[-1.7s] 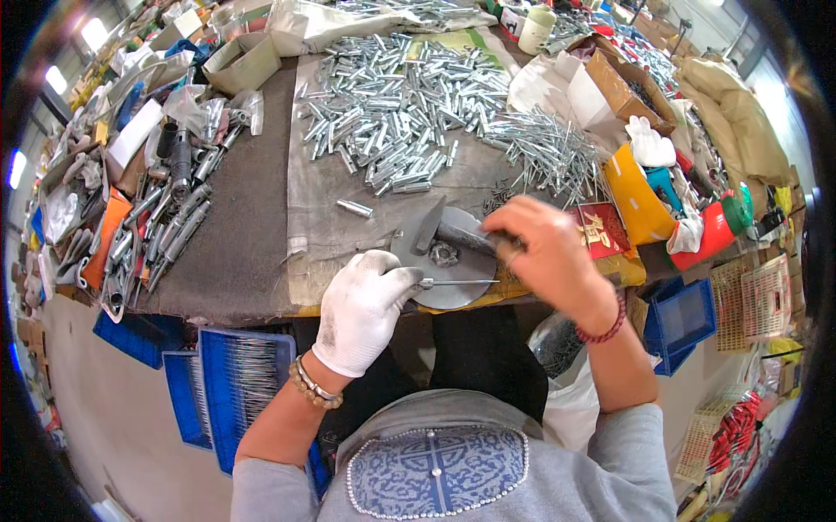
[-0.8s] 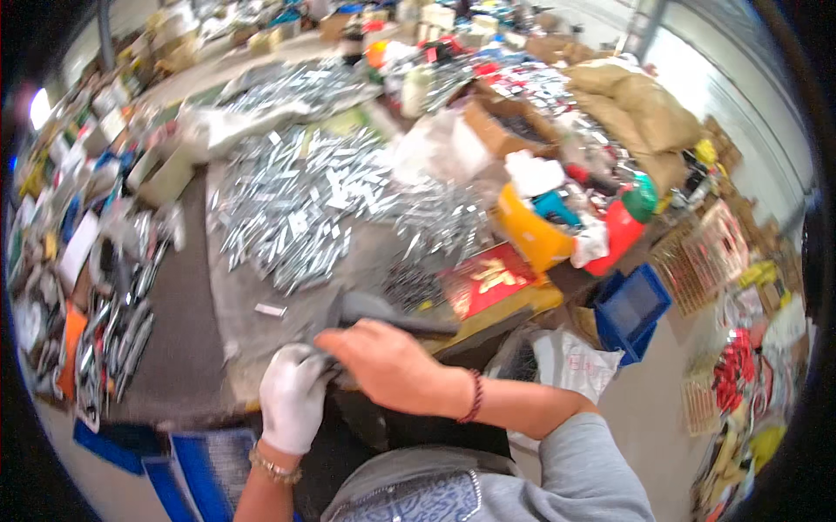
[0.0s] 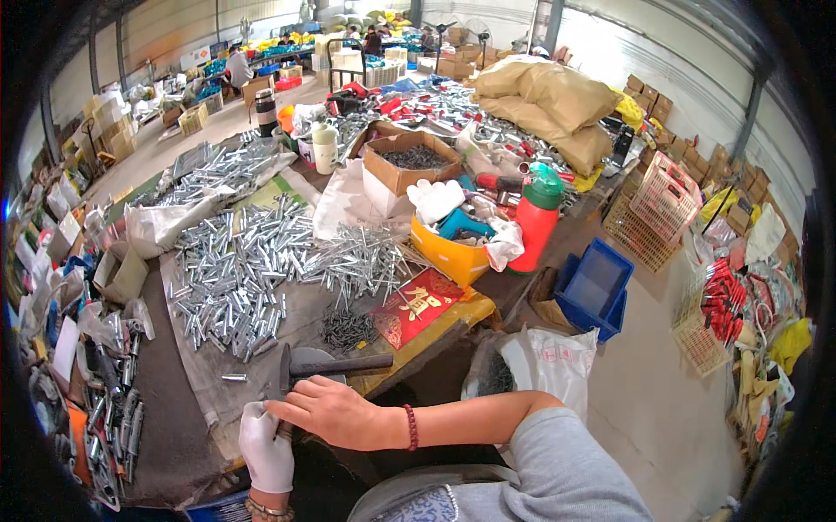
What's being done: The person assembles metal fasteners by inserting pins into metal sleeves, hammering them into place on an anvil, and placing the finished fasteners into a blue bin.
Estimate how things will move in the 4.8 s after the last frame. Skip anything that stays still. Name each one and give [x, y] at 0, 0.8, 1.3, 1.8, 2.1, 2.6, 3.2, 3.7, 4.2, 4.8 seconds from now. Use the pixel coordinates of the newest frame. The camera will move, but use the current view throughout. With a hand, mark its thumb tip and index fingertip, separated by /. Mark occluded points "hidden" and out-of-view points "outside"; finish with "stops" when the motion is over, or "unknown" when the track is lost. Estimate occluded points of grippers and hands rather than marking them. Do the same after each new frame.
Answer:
hammer with dark handle: [327, 367] [324, 378] [332, 386] [346, 363] [332, 382] [325, 395] [374, 352] [367, 366] [363, 358] [326, 385]
left hand: [287, 420]/[280, 413] [303, 419]/[296, 410] [303, 419]/[297, 410] [300, 418]/[294, 406] [302, 417]/[297, 406] [301, 417]/[296, 406] [283, 426]/[295, 401] [285, 429]/[298, 409] [285, 427]/[299, 407] [291, 417]/[287, 409]
right hand: [300, 420]/[274, 405] [364, 382]/[318, 372] [376, 388]/[337, 382] [380, 371]/[337, 355] [366, 388]/[330, 377] [370, 397]/[324, 395] [405, 370]/[372, 347] [400, 379]/[367, 360] [400, 372]/[363, 354] [365, 392]/[327, 380]

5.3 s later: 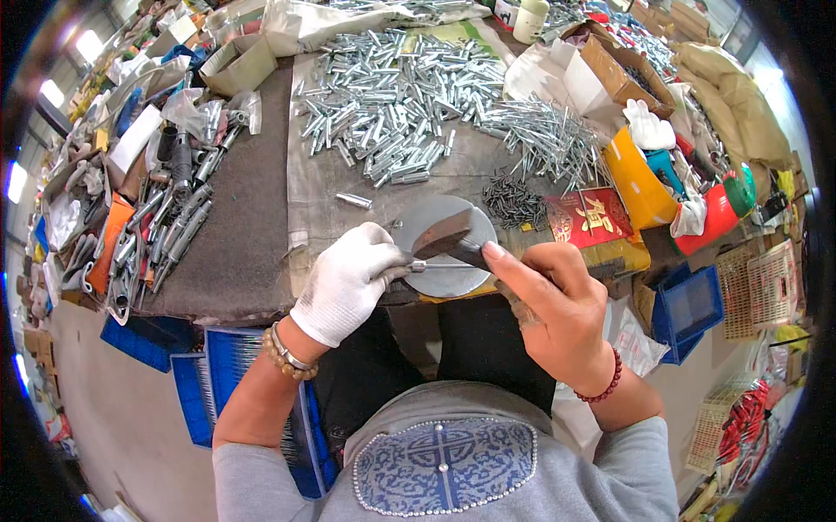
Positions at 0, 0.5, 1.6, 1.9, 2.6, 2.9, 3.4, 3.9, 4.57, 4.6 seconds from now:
hammer with dark handle: [470, 252] [465, 227] [474, 231] stops
metal sleeve with long pin fitted: [428, 266] [428, 270] [401, 311] [318, 344] hidden hidden hidden hidden hidden hidden
shiny metal sleeve: [354, 200] [354, 200] [354, 200] [354, 200] [354, 200] [354, 200] [358, 203] [421, 266] [413, 268] [412, 270]
long thin metal pin: hidden hidden hidden hidden hidden hidden hidden [572, 201] [454, 267] [450, 269]
left hand: [398, 275]/[399, 263] [399, 273]/[404, 257] [396, 316]/[365, 279] [307, 344]/[288, 323] [258, 379]/[248, 382] [211, 351]/[211, 351] [359, 211]/[355, 197] [418, 279]/[412, 269] [408, 277]/[398, 270] [408, 276]/[397, 270]
right hand: [512, 288]/[480, 249] [497, 261]/[481, 236] [433, 371]/[422, 355] [486, 272]/[479, 244] [464, 261]/[476, 217] [437, 286]/[447, 240] [457, 299]/[451, 258] [579, 211]/[589, 202] [482, 275]/[476, 266] [478, 279]/[473, 271]

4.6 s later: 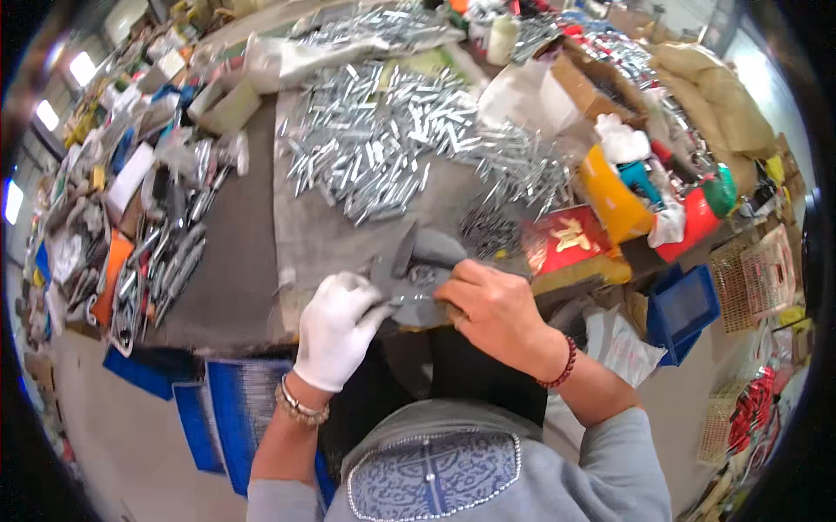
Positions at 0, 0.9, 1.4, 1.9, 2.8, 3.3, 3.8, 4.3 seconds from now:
shiny metal sleeve: [388, 303] [390, 307] [390, 302] [386, 311] [392, 306] [385, 309] [375, 314] [392, 303]
long thin metal pin: [423, 299] [404, 306] [431, 297] [425, 305] hidden hidden hidden hidden
right hand: [451, 306]/[445, 298] [429, 313]/[424, 310] [524, 258]/[513, 245] [504, 257]/[500, 242] [430, 298]/[412, 291] [414, 308]/[403, 298] [401, 315]/[397, 305] [431, 294]/[415, 286]

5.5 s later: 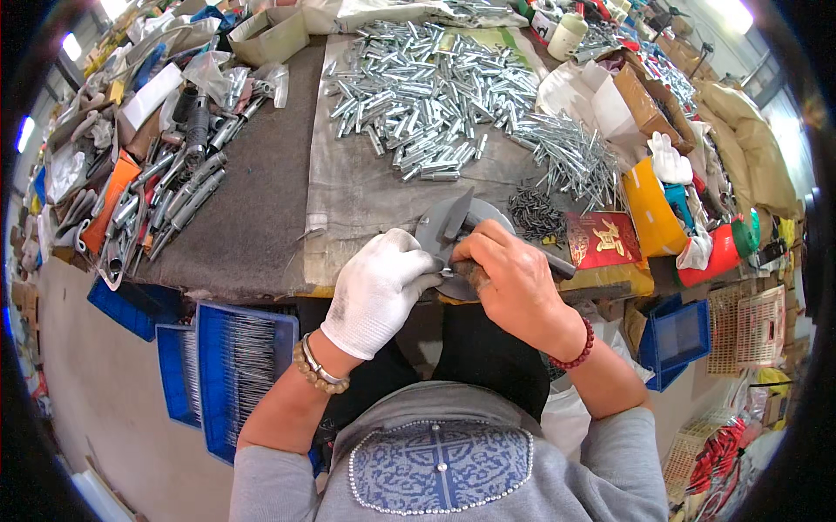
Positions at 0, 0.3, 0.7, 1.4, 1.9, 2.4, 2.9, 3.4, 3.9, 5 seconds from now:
hammer with dark handle: [504, 235] [504, 235] [482, 226] [476, 268] [503, 261] [487, 246] [502, 243] stops
shiny metal sleeve: [440, 271] [439, 273] [438, 273] [430, 272] [429, 272] [415, 276] [418, 275] [436, 273] [376, 280] hidden
long thin metal pin: hidden hidden [476, 274] [473, 274] [471, 274] [459, 276] [448, 292] [453, 315] [404, 336] hidden
left hand: [431, 283]/[428, 269] [428, 282]/[428, 269] [428, 280]/[430, 267] [427, 281]/[428, 268] [421, 280]/[423, 266] [416, 287]/[417, 275] [411, 281]/[414, 268] [418, 303]/[400, 262] [387, 305]/[354, 266] [221, 366]/[208, 371]
right hand: [482, 270]/[463, 257] [468, 277]/[461, 268] [500, 254]/[480, 223] [512, 303]/[491, 264] [520, 297]/[506, 249] [503, 273]/[484, 231] [476, 310]/[481, 296] [461, 342]/[456, 326] [465, 328]/[458, 295] [460, 289]/[465, 247]

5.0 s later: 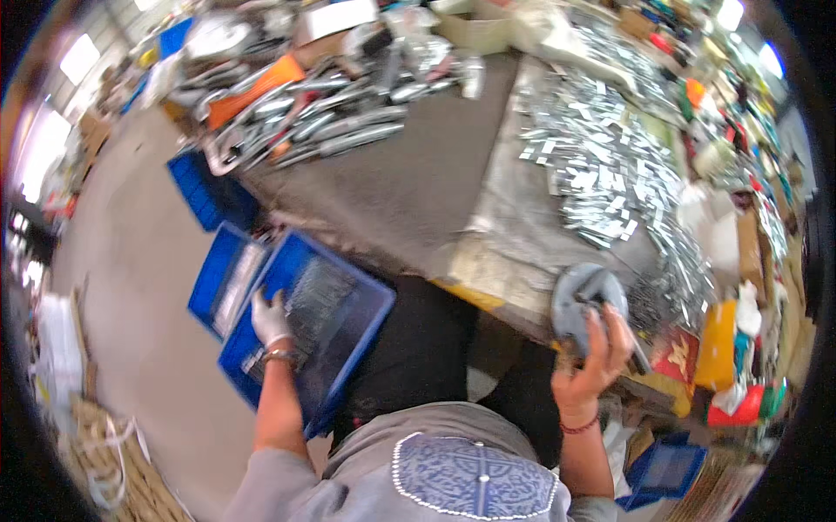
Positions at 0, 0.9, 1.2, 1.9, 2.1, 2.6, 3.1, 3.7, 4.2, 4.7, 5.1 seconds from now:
handful of shiny metal sleeves: hidden [606, 207] [622, 209] [582, 222] [560, 225] [549, 233] [538, 241] stops
shiny metal sleeve: hidden hidden hidden hidden hidden hidden [568, 209] [548, 310] stops
left hand: [277, 289]/[261, 286] [609, 244]/[623, 220] [621, 246]/[625, 225] [585, 249]/[582, 225] [560, 251]/[560, 227] [578, 220]/[584, 206] [565, 225]/[580, 199] [537, 314]/[544, 300] [546, 312]/[548, 302] stops
right hand: [567, 343]/[590, 310] [549, 338]/[573, 306] [545, 339]/[568, 304] [545, 339]/[566, 308] [541, 342]/[564, 309] [547, 339]/[569, 312] [642, 343]/[653, 325] [681, 349]/[687, 341] [685, 351]/[690, 343] [687, 292]/[700, 284] [683, 287]/[695, 275]

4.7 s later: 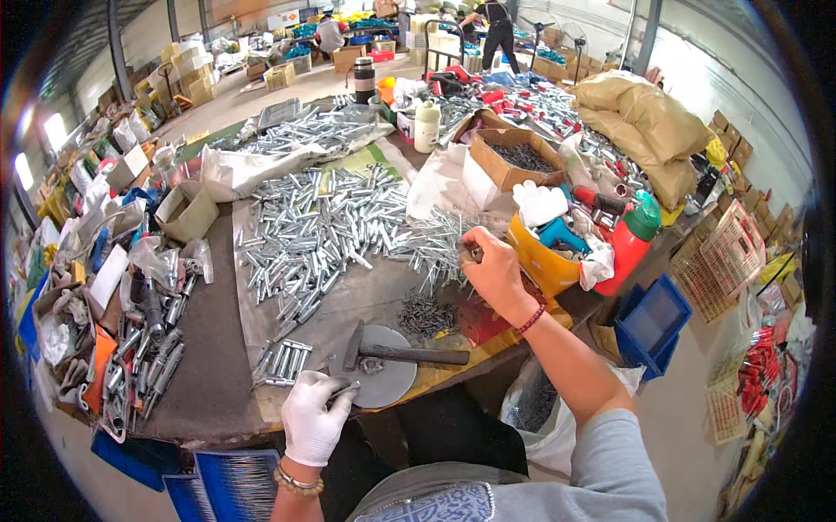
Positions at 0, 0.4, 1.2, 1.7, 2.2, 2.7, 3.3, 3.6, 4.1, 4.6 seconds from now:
long thin metal pin: [462, 251] [453, 250] [378, 384] [376, 387] [376, 388] [375, 393] [389, 385] [387, 385] [392, 382] [375, 389]
right hand: [462, 257]/[467, 240] [456, 256]/[457, 238] [403, 389]/[393, 383] [398, 390]/[389, 384] [401, 387]/[387, 383] [394, 393]/[380, 388] [474, 329]/[462, 324] [459, 340]/[453, 329] [424, 378]/[414, 362] [389, 396]/[373, 383]

